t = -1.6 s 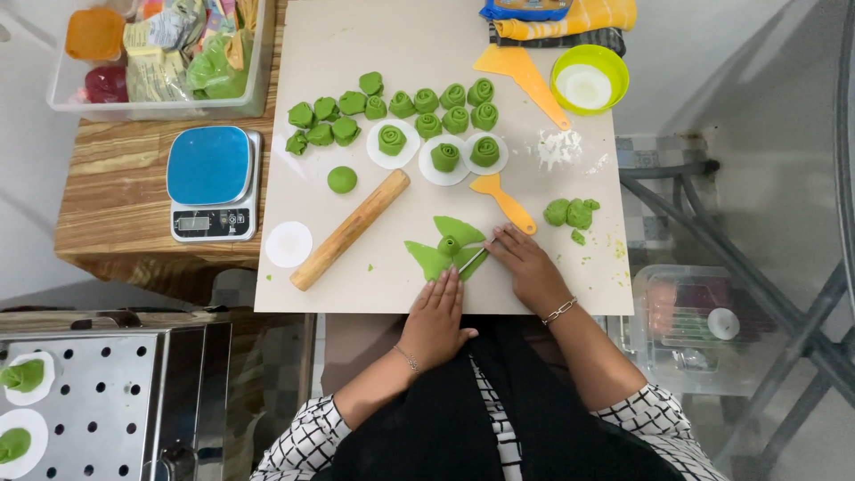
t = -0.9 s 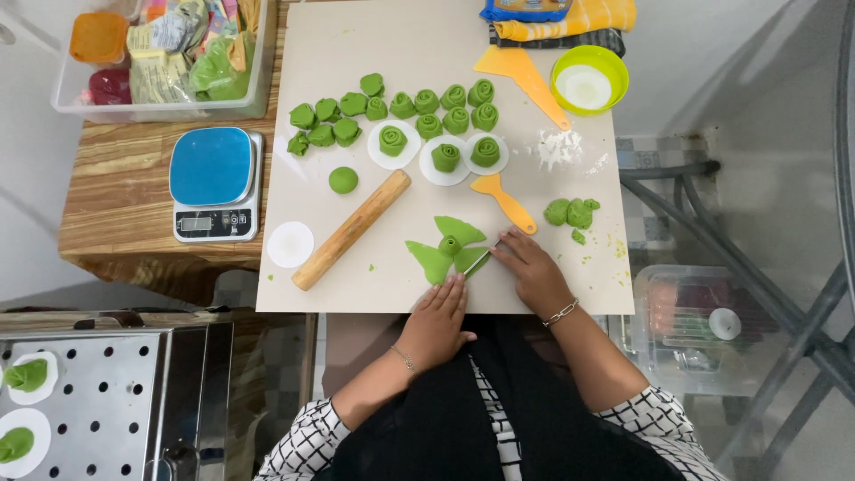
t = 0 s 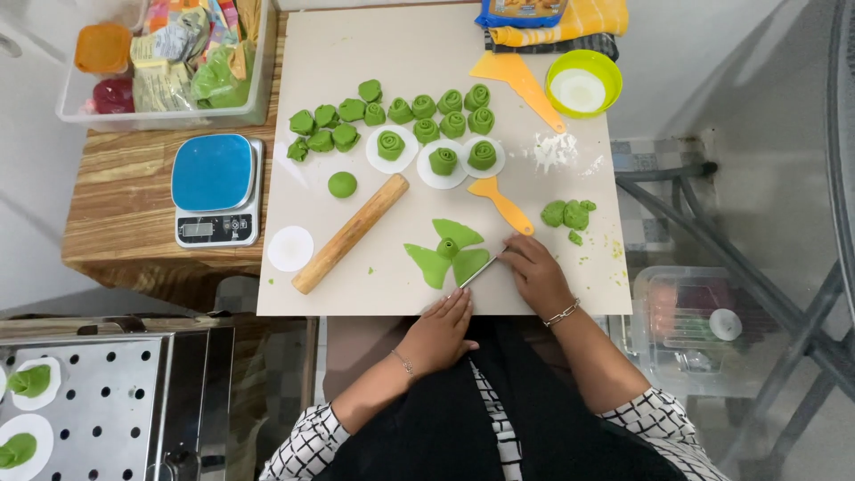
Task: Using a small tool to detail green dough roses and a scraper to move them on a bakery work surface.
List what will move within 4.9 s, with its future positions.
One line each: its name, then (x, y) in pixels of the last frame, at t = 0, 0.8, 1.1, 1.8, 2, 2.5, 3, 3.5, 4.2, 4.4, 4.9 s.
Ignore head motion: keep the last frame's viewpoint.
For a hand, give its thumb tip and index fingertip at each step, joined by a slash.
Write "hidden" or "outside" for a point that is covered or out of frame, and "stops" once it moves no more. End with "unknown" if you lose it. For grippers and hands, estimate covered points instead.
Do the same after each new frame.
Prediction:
thin metal rod: (481, 270) (456, 233) (460, 241) (460, 239) (461, 238) (463, 236) (464, 233) (467, 231) (470, 225) stops
left hand: (478, 348)/(471, 304) (428, 252)/(424, 226) (444, 258)/(439, 234) (452, 254)/(440, 229) (454, 252)/(440, 227) (455, 249)/(440, 222) (457, 245)/(442, 214) (458, 250)/(447, 218) (459, 238)/(450, 207) (459, 232)/(451, 203) (460, 224)/(453, 199)
right hand: (513, 259)/(498, 255) (506, 249)/(493, 244) (493, 252)/(482, 248) (492, 254)/(485, 252) (494, 253)/(486, 249) (500, 250)/(486, 244) (503, 251)/(488, 240) (504, 245)/(492, 240) (509, 239)/(493, 231) (510, 235)/(496, 227) (508, 234)/(498, 225)

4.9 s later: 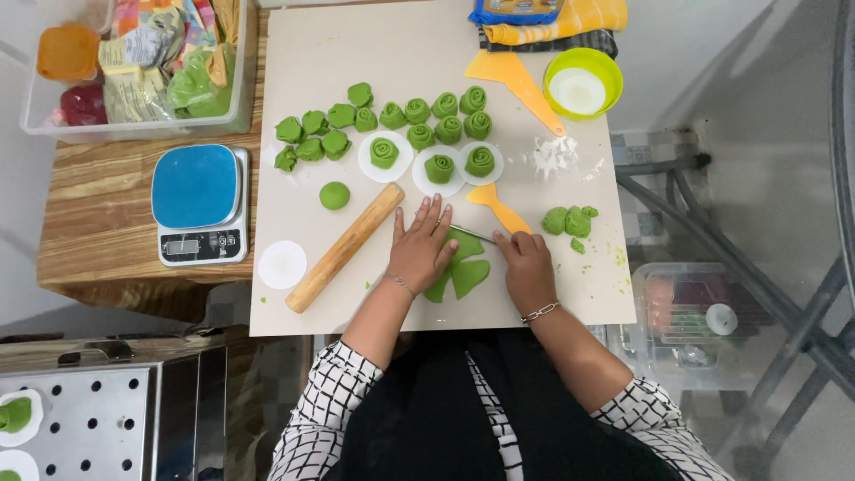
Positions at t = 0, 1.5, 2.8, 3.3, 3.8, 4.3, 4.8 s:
thin metal rod: (474, 235) (468, 277) (477, 286) (480, 291) (489, 297) (519, 253) (503, 290)
left hand: (460, 238)/(450, 210) (442, 297)/(450, 289) (447, 306)/(460, 305) (450, 310)/(464, 311) (452, 312)/(465, 308) (473, 314)/(475, 296) (473, 323)/(479, 317)
right hand: (509, 245)/(498, 236) (509, 261)/(489, 264) (519, 280)/(493, 267) (525, 286)/(500, 275) (531, 284)/(514, 286) (557, 279)/(548, 275) (546, 276)/(533, 281)

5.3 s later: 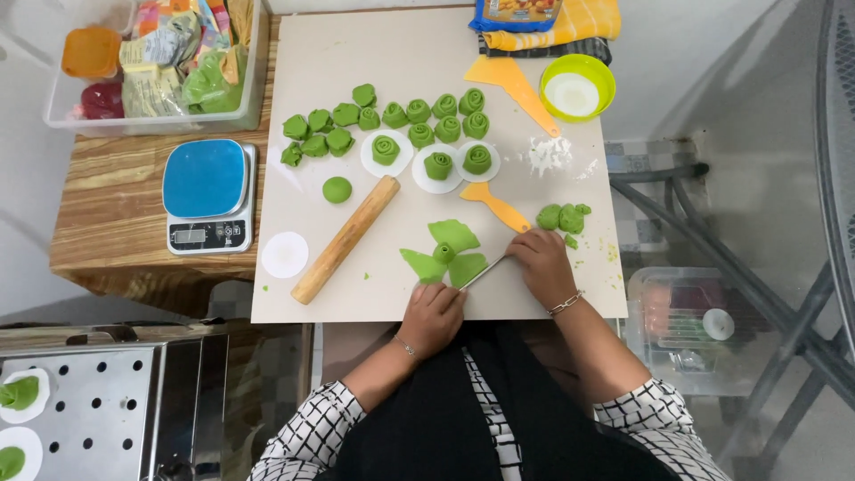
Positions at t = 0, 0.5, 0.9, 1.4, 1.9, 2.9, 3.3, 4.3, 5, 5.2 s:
thin metal rod: (486, 269) (482, 268) (478, 266) (478, 263) (479, 268) (474, 267) (475, 268) (533, 191) (514, 194) (514, 190)
left hand: (461, 301)/(465, 293) (455, 298)/(462, 291) (452, 295)/(459, 289) (452, 292)/(459, 290) (452, 296)/(460, 291) (447, 296)/(458, 287) (447, 298)/(459, 288) (483, 308)/(484, 277) (434, 282)/(433, 257) (416, 275)/(418, 256)
right hand: (520, 246)/(508, 253) (509, 240)/(501, 249) (508, 238)/(501, 248) (501, 240)/(502, 253) (508, 241)/(500, 252) (502, 245)/(493, 253) (508, 249)/(498, 257) (558, 237)/(550, 223) (512, 227)/(517, 209) (509, 224)/(513, 208)

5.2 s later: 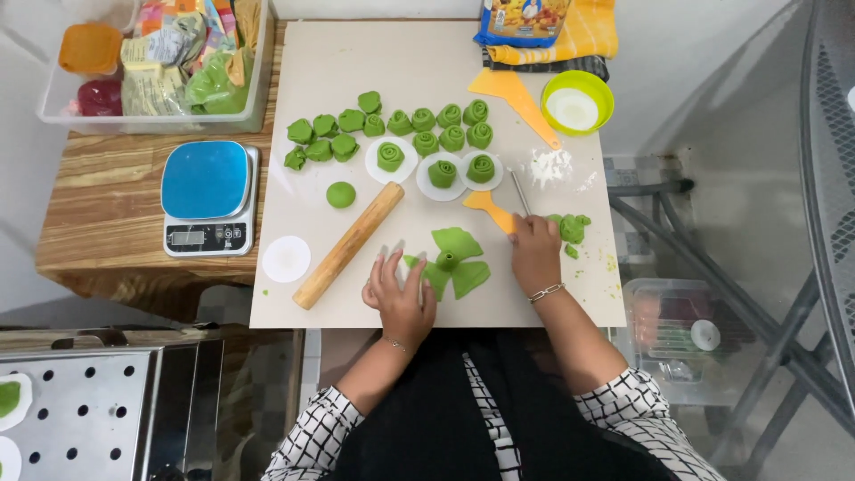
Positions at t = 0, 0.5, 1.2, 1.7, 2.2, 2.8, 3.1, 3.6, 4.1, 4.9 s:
thin metal rod: (522, 200) (530, 218) stops
small orange scraper: (494, 212) (522, 235) (499, 289) (493, 290) (494, 286) (523, 274) (550, 273) stops
left hand: (423, 282)/(425, 263) (463, 290)/(416, 238) (446, 284)/(417, 240) (469, 308)/(452, 277) (463, 285)/(461, 283) (453, 280)/(456, 281) (450, 280)/(454, 279) (455, 282)/(455, 278) (440, 273)/(447, 268) (441, 265)/(439, 262)
right hand: (512, 234)/(517, 219) (536, 262)/(537, 248) (514, 306)/(511, 288) (503, 299)/(498, 283) (505, 293)/(501, 281) (543, 288)/(544, 273) (484, 288)/(479, 263) (478, 260)/(465, 259) (474, 260)/(460, 251) (460, 250)/(459, 236)

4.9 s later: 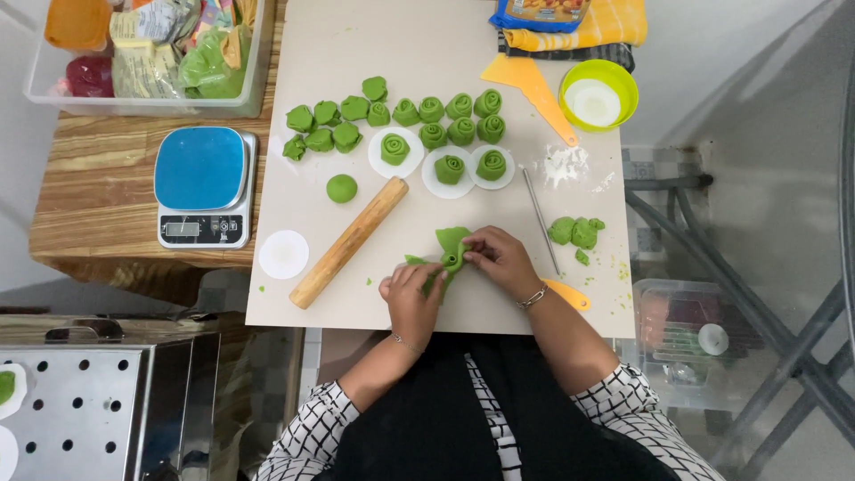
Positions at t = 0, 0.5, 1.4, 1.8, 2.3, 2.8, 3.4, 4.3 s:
left hand: (444, 271)/(441, 267) (451, 273)/(439, 259) (436, 263)/(440, 254) (437, 258)/(442, 241) (439, 253)/(442, 250) (444, 248)/(444, 242) (443, 267)/(446, 253) (450, 269)/(446, 257)
right hand: (464, 255)/(464, 240) (460, 258)/(457, 254) (451, 271)/(446, 253) (453, 268)/(446, 249) (456, 271)/(458, 250) stops

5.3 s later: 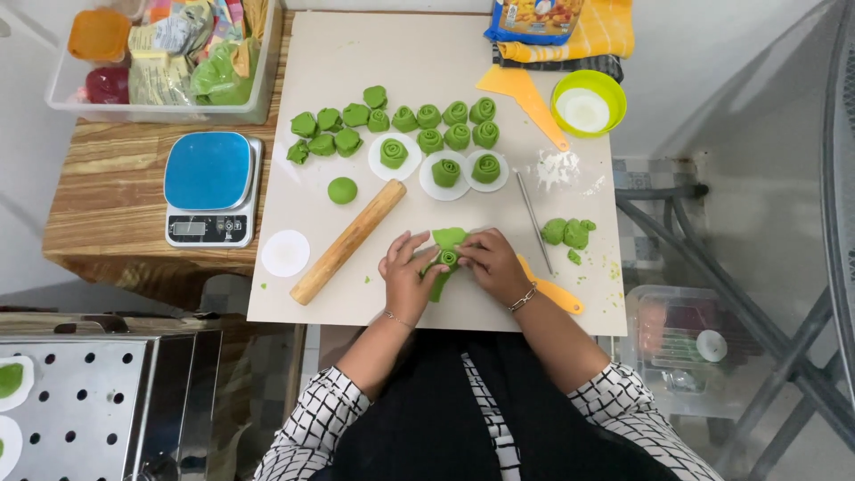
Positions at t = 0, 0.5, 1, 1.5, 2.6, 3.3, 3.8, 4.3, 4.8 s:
small orange scraper: (549, 290) (549, 290) (549, 290) (549, 290) (546, 289) (539, 267) (499, 257) (481, 238) (471, 243)
left hand: (446, 266)/(439, 252) (449, 269)/(445, 250) (447, 270)/(447, 255) (452, 282)/(450, 265) (444, 284)/(446, 265) (428, 249)/(435, 238) (449, 257)/(434, 229) (449, 257)/(444, 225) (451, 255)/(453, 235)
right hand: (458, 258)/(458, 253) (454, 258)/(453, 252) (484, 260)/(465, 251) (480, 291)/(460, 259) (559, 305)/(577, 295) (552, 272)/(545, 260) (512, 252)/(508, 246) (480, 233)/(479, 231) (482, 237)/(480, 238)

